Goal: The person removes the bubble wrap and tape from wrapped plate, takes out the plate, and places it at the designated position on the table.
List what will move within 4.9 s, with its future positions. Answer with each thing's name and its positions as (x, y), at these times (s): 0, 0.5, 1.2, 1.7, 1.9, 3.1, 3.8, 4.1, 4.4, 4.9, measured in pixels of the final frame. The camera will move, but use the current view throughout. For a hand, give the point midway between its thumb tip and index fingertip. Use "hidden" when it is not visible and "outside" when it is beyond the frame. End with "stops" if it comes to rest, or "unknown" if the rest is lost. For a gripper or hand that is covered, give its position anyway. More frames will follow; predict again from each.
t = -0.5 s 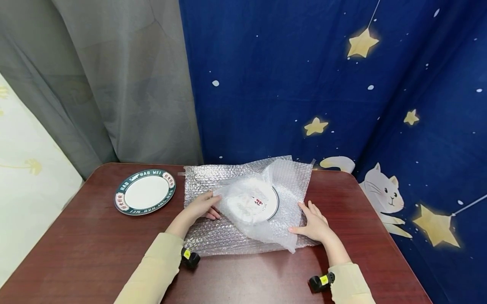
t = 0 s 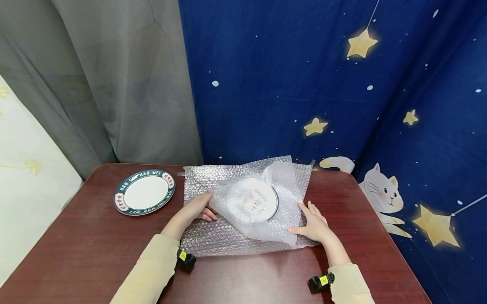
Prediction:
clear bubble wrap sheet: (257, 206) (256, 209) (255, 213) (253, 216) stops
left hand: (209, 194) (206, 195) (203, 198) (204, 205) (204, 207) (204, 206) (214, 201) (216, 196) (217, 194) (219, 189)

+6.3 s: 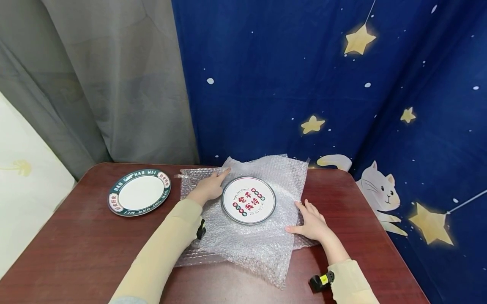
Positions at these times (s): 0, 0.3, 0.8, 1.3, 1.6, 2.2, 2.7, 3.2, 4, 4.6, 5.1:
left hand: (221, 177) (221, 175) (221, 174) (220, 176) (219, 178) (217, 181) (217, 183) (217, 182) (219, 182) (220, 186) (220, 188)

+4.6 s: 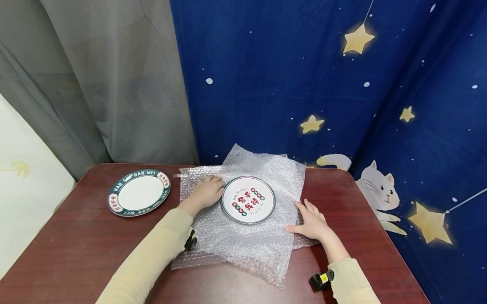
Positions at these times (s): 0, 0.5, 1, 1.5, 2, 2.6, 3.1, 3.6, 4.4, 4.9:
white plate with red characters: (248, 200) (248, 200) (248, 200) (248, 200) (248, 200) (248, 200) (248, 200) (248, 200) (245, 200) (238, 196)
left hand: (220, 185) (219, 187) (218, 191) (218, 193) (217, 194) (218, 200) (220, 202) (219, 203) (217, 202) (211, 200)

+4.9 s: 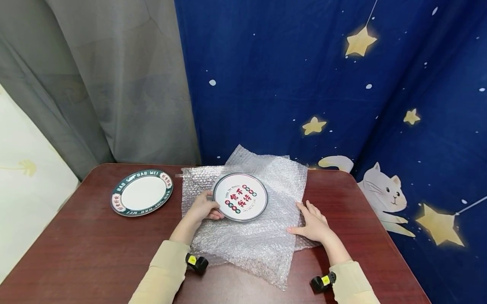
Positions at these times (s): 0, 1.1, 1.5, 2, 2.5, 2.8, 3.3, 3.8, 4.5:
white plate with red characters: (240, 197) (227, 195) (222, 193) (212, 190) (202, 186) (196, 185) (189, 183) (180, 182) (168, 181)
left hand: (213, 200) (198, 201) (192, 200) (183, 197) (171, 194) (166, 194) (159, 194) (150, 195) (140, 196)

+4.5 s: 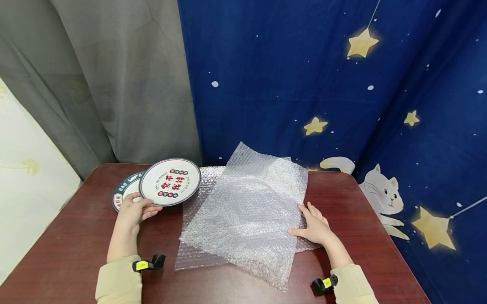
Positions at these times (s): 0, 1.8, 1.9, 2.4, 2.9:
white plate with red characters: (170, 182) (144, 188) (144, 188) (142, 191) (142, 191)
left hand: (141, 196) (119, 206) (120, 206) (119, 208) (118, 210)

